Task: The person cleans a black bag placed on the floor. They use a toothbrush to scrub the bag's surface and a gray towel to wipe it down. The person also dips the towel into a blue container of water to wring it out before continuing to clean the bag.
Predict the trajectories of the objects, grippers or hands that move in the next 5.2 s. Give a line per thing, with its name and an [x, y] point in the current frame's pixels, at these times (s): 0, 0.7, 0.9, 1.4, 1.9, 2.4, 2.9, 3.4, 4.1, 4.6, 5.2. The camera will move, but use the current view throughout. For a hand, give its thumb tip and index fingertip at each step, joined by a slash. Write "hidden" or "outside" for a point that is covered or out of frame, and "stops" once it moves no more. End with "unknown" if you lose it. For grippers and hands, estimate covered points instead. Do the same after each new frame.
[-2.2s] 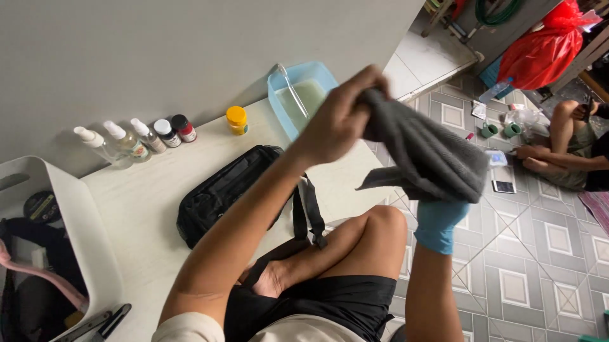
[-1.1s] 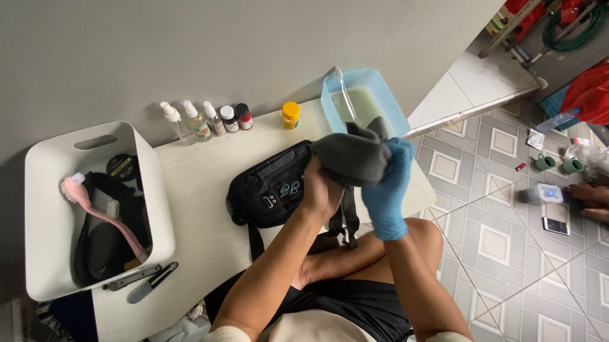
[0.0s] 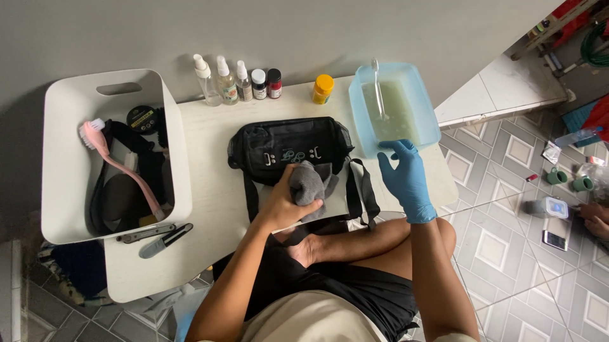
gray towel: [308, 187] [364, 158] [379, 149] [404, 89] [391, 110] [401, 108] [406, 89] [398, 116] [412, 91] [412, 92] [395, 70]
light blue plastic container: [393, 109] [379, 143] stops
left hand: [326, 202]/[310, 168] [381, 181]/[369, 129] [400, 170]/[382, 104] [410, 126]/[411, 103] [381, 119]/[383, 99] [387, 104]/[397, 86] [400, 124]/[392, 122] [388, 127]/[381, 127] [399, 75]/[398, 80] [400, 70]/[399, 76] [373, 97]/[377, 75]
right hand: [379, 156]/[380, 146] [372, 165]/[397, 131] [385, 139]/[389, 114] [391, 109]/[413, 87] [394, 114]/[399, 103] [397, 117]/[405, 118] [398, 107]/[410, 83] [397, 115]/[408, 109] [407, 93]/[414, 88] [407, 92]/[412, 90] [414, 101]/[416, 76]

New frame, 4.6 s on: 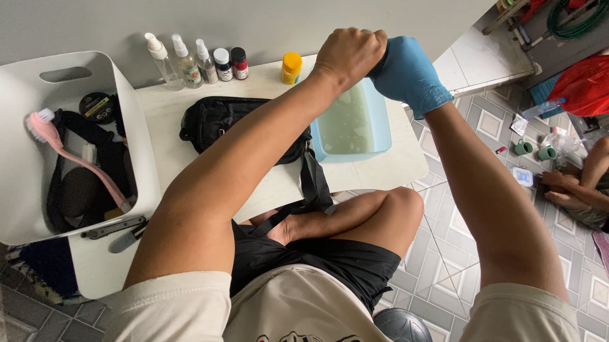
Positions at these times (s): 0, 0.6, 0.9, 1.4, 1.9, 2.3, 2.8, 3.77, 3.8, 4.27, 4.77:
gray towel: [379, 63] [359, 39] [329, 46] [279, 73] [273, 76] [281, 80] [348, 80] [370, 76] [370, 74] [386, 83] [355, 90]
clear white toothbrush: hidden hidden hidden hidden [317, 54] [328, 63] [332, 77] stops
left hand: [365, 40]/[364, 46] [338, 70]/[341, 46] [344, 74]/[335, 57] [297, 87]/[295, 78] [292, 88]/[291, 81] [296, 91]/[294, 80] [340, 58]/[347, 50] [366, 34]/[379, 16] [366, 34]/[380, 16] [381, 70]/[370, 18] [343, 42]/[342, 42]
right hand: [373, 63]/[378, 61] [382, 73]/[381, 45] [329, 95]/[332, 86] [322, 90]/[328, 87] [315, 55]/[321, 54] [322, 68]/[328, 63] [376, 66]/[371, 65] [401, 86]/[400, 60] [406, 85]/[404, 60] [470, 49]/[473, 39] [457, 73]/[441, 64]

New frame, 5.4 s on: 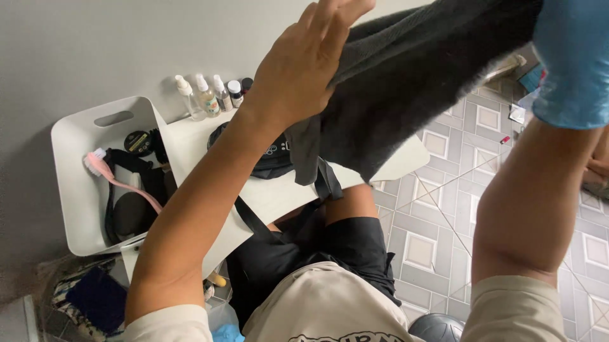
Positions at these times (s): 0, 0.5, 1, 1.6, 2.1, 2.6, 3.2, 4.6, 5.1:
gray towel: [400, 85] [531, 110] [530, 111] [406, 119] [399, 128] [409, 128] [413, 136] [419, 151] [420, 157]
light blue plastic container: [355, 122] [355, 122] [355, 122] [355, 122] [355, 122] [363, 129] [370, 121] [371, 123] [377, 108]
left hand: [327, 63]/[362, 2] [479, 8]/[479, 12] [480, 17]/[485, 22] [369, 74]/[371, 79] [354, 87]/[356, 86] [366, 95]/[357, 91] [369, 88]/[377, 95] [366, 77]/[361, 84] [344, 96]/[344, 79]

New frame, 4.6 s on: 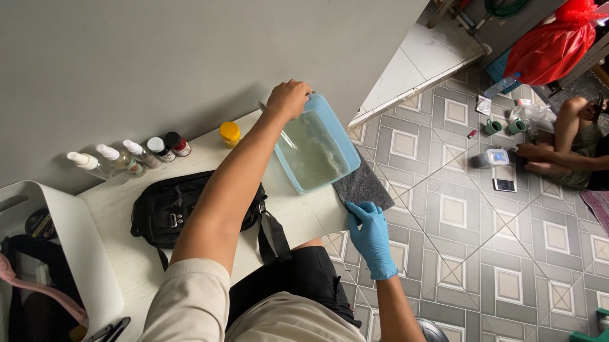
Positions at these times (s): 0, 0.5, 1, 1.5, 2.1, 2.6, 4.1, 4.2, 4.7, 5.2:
black waist bag: [193, 208] [193, 208] [206, 206] [204, 218] [217, 244] [215, 226] [223, 206] [222, 201] [178, 221] [214, 205]
left hand: [305, 94]/[299, 102] [258, 142]/[257, 123] [191, 250]/[164, 234] [187, 242]/[160, 222] [211, 256]/[183, 239] [217, 243]/[207, 216] [192, 250]/[183, 226] [185, 255]/[183, 224] [160, 238]/[162, 208] [218, 235]/[204, 210]
right hand: [351, 217]/[346, 206] [357, 222]/[354, 212] [262, 214]/[263, 190] [261, 223]/[277, 195] [256, 224]/[263, 213] [245, 224]/[246, 220] [281, 200]/[273, 200] [289, 195]/[279, 196] [260, 210]/[262, 180] [242, 228]/[223, 218]

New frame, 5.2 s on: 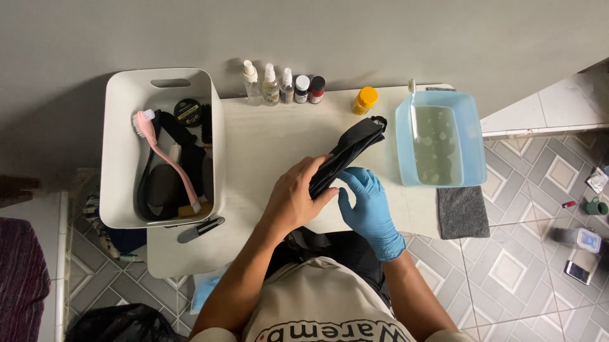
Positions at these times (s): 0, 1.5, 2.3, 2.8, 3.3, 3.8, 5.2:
clear white toothbrush: [414, 107] [414, 107] [412, 102] [459, 86] [443, 100] [323, 183] hidden
black waist bag: [341, 160] [315, 186] [313, 184] [305, 164] [305, 164] [318, 165] [316, 168]
left hand: [335, 187]/[329, 160] [309, 201]/[293, 193] [294, 187]/[311, 159] [305, 187]/[299, 147] [313, 187]/[306, 145] [310, 183]/[322, 153] [309, 183]/[306, 167]
right hand: [342, 191]/[333, 175] [336, 175]/[331, 187] [414, 120]/[421, 108] [454, 108]/[459, 94] [454, 120]/[450, 111] [335, 183]/[331, 179] [331, 179]/[329, 176]

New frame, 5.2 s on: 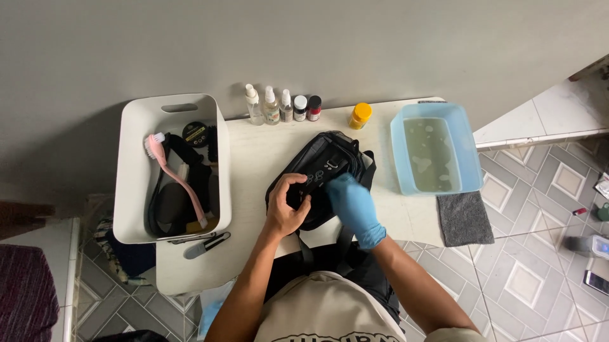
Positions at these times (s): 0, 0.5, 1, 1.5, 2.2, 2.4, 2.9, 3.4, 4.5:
left hand: [309, 195]/[305, 180] [309, 196]/[306, 187] [313, 197]/[314, 199] [309, 197]/[309, 203] [311, 198]/[310, 206] [312, 198]/[312, 206] [313, 200]/[311, 206] [312, 201]/[271, 164] [319, 213]/[285, 163]
right hand: [330, 191]/[329, 188] [339, 189]/[335, 183] [328, 198]/[325, 193] [339, 188]/[337, 179] [340, 183]/[337, 181] [339, 182]/[335, 185] [331, 195]/[328, 193] [324, 204]/[322, 200] [349, 177]/[344, 181]

